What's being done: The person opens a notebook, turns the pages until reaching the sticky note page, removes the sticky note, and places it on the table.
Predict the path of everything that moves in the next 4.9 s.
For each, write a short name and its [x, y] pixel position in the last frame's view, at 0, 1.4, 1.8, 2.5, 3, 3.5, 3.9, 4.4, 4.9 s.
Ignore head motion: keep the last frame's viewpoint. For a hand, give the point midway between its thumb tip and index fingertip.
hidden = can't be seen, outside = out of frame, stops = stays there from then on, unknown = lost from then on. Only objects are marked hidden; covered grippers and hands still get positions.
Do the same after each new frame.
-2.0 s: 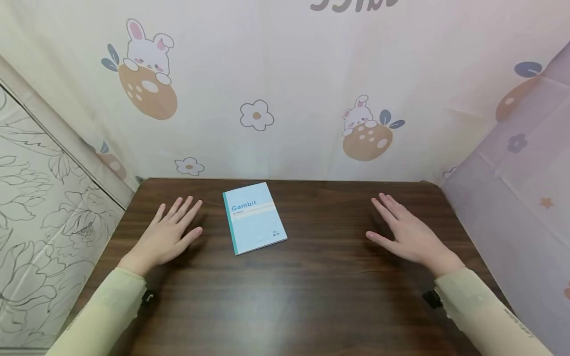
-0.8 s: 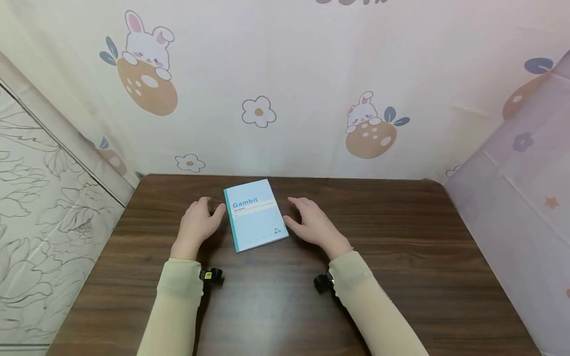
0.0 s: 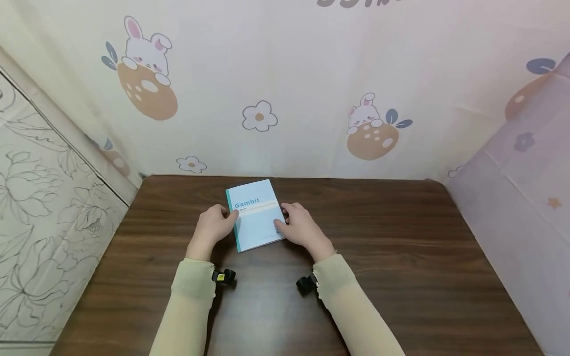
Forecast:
light blue Gambit notebook: [256, 215] [275, 219] [283, 219] [292, 225] stops
left hand: [238, 214] [260, 216] [268, 218] [279, 225] [280, 224] [282, 225] [283, 226] [294, 235] [306, 246]
right hand: [287, 213] [304, 223] [312, 226] [322, 234] [325, 236] stops

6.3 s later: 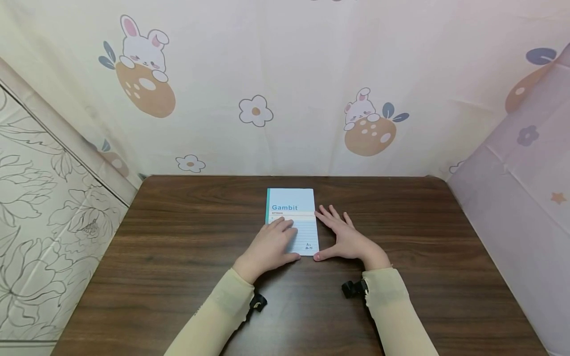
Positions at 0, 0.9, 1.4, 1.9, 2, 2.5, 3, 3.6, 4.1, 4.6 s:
light blue Gambit notebook: [292, 222] [292, 222] [291, 221] [291, 220] [291, 220] [292, 220] [292, 219] [291, 217] [289, 217] [278, 216]
left hand: [307, 245] [306, 245] [306, 244] [305, 243] [305, 242] [305, 241] [304, 240] [291, 221] [267, 212] [237, 212]

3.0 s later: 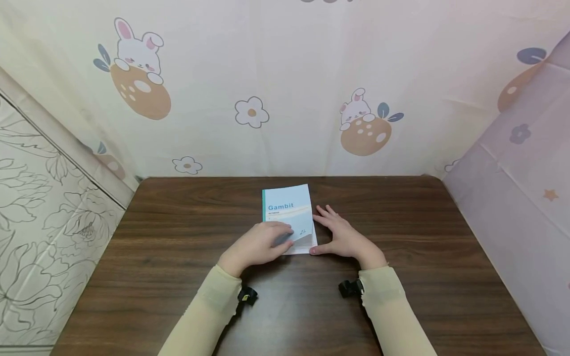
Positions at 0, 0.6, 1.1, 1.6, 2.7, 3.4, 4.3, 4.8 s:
light blue Gambit notebook: [289, 220] [288, 217] [286, 218] [274, 216] [268, 218] stops
left hand: [301, 240] [287, 222] [263, 212] [233, 213] [231, 233] [236, 238] stops

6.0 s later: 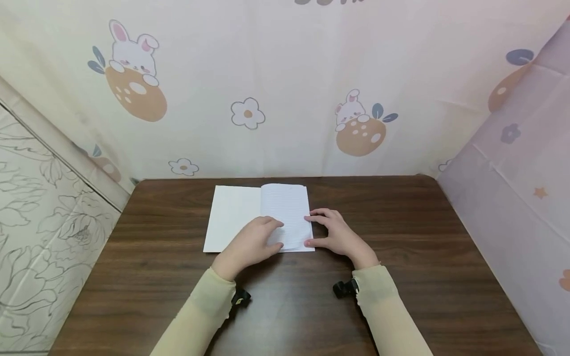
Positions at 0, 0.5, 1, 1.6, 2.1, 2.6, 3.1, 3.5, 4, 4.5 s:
left hand: [291, 236] [293, 241] [293, 241] [290, 239] [287, 236] [283, 232] [280, 230] [275, 225] [255, 218] [238, 214]

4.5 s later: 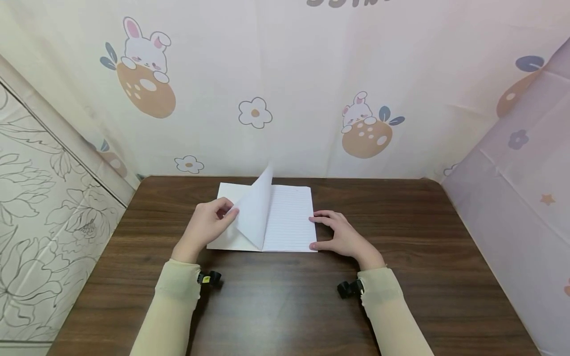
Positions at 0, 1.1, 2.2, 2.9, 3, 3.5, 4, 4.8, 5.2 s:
left hand: [243, 212] [221, 231] [216, 240] [241, 226] [248, 228] [267, 235] [274, 239] [295, 238] [303, 243]

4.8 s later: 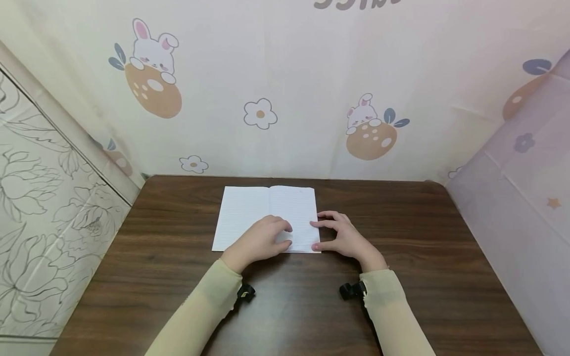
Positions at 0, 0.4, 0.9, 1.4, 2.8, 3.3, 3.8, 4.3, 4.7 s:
left hand: [299, 239] [307, 243] [305, 244] [306, 243] [300, 225] [301, 224] [291, 216] [267, 218] [245, 224]

